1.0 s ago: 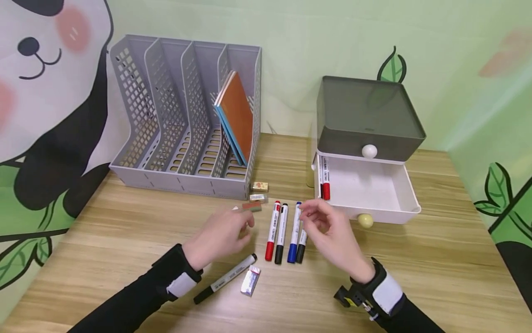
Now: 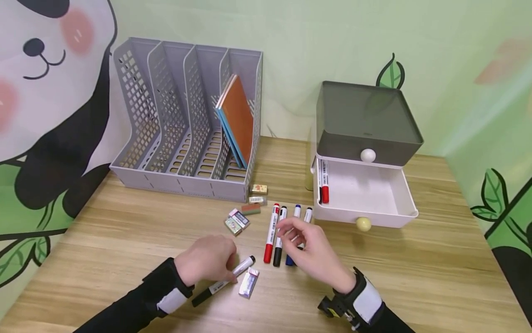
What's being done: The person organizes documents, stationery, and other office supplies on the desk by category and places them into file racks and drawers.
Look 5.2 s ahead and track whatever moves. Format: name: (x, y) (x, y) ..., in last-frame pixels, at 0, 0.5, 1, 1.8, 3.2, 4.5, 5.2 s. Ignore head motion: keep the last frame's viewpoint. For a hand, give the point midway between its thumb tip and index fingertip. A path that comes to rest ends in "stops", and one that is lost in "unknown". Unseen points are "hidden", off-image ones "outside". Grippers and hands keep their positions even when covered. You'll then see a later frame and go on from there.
black-capped whiteboard marker: (224, 281) (223, 279) (242, 259) (278, 214) (346, 197) (333, 181) (333, 181)
left hand: (231, 268) (229, 266) (246, 248) (274, 207) (317, 202) (302, 196) (270, 219)
right hand: (274, 229) (276, 229) (279, 225) (278, 220) (334, 193) (327, 183) (307, 210)

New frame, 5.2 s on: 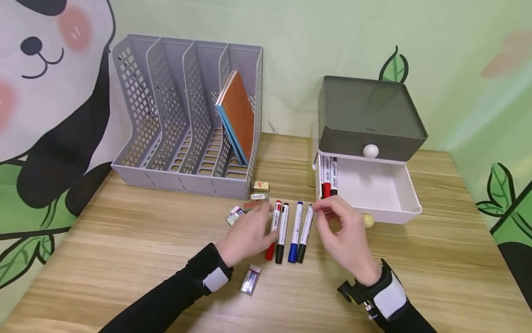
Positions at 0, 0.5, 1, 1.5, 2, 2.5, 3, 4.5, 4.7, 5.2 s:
red-capped whiteboard marker: (274, 230) (273, 230) (267, 229) (262, 228) (274, 216) (289, 203) (312, 192) (350, 188) (351, 187) (341, 181)
left hand: (272, 216) (270, 231) (261, 233) (256, 234) (266, 223) (285, 207) (305, 201) (318, 202) stops
right hand: (309, 207) (293, 220) (289, 223) (290, 224) (296, 221) (308, 201) (311, 183) (336, 174) (337, 175) (341, 174)

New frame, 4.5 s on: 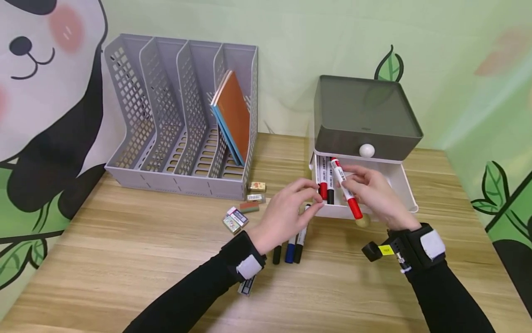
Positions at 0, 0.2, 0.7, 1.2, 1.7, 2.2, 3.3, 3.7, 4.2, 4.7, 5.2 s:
red-capped whiteboard marker: (347, 188) (347, 187) (337, 181) stops
black-capped whiteboard marker: (277, 254) (277, 254) (277, 254) (277, 254) (277, 254) (277, 237) (274, 236) (273, 235) (273, 229) (283, 208) (297, 198)
left hand: (315, 202) (314, 202) (314, 203) (312, 203) (293, 208) (279, 224) (271, 231) (269, 234) (270, 230) (280, 212) (294, 203)
right hand: (333, 174) (334, 175) (337, 174) (334, 174) (337, 176) (314, 203) (299, 211) (297, 213) (296, 213) (301, 200) (297, 190)

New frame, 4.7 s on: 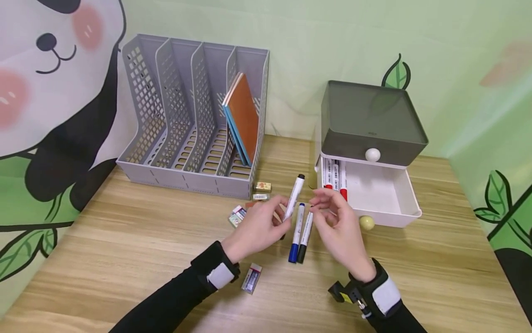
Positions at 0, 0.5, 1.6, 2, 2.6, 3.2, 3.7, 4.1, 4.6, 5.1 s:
black-capped whiteboard marker: (291, 206) (307, 196) (357, 186) (370, 189) (368, 186) (359, 179) stops
left hand: (286, 211) (300, 203) (323, 196) (327, 202) (325, 204) (325, 204) (325, 204) (316, 198) (301, 207) (294, 220)
right hand: (307, 200) (304, 190) (335, 174) (343, 176) (349, 180) (345, 178) (345, 178) (349, 177) (347, 188) (330, 201)

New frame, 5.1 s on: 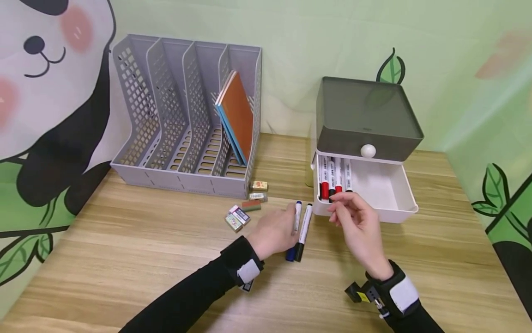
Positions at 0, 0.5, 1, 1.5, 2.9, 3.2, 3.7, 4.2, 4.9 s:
blue-capped whiteboard marker: (294, 231) (287, 229) (278, 227) (275, 225) (312, 184) (320, 184) (348, 181) (366, 190) (365, 182)
left hand: (291, 219) (279, 227) (269, 233) (267, 228) (312, 196) (317, 196) (324, 198) (322, 201) (322, 202)
right hand: (326, 199) (322, 202) (320, 204) (318, 205) (312, 181) (317, 179) (338, 173) (350, 179) (353, 175)

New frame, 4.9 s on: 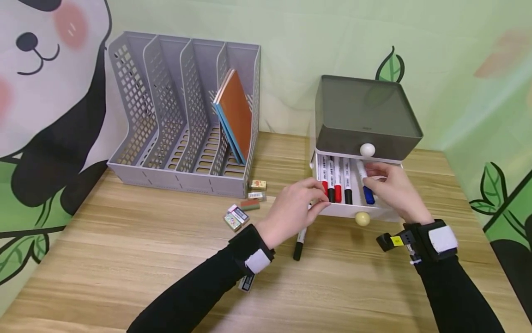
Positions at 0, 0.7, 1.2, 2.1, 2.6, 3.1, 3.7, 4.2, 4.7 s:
black-capped whiteboard marker: (301, 237) (301, 237) (301, 237) (300, 229) (292, 223) (295, 199) (321, 182) (337, 184) (353, 180)
left hand: (321, 201) (320, 200) (299, 207) (287, 232) (278, 229) (283, 208) (307, 194) (320, 195) (326, 192)
right hand: (352, 174) (346, 177) (353, 180) (345, 196) (344, 196) (341, 192) (336, 182) (328, 180) (338, 176)

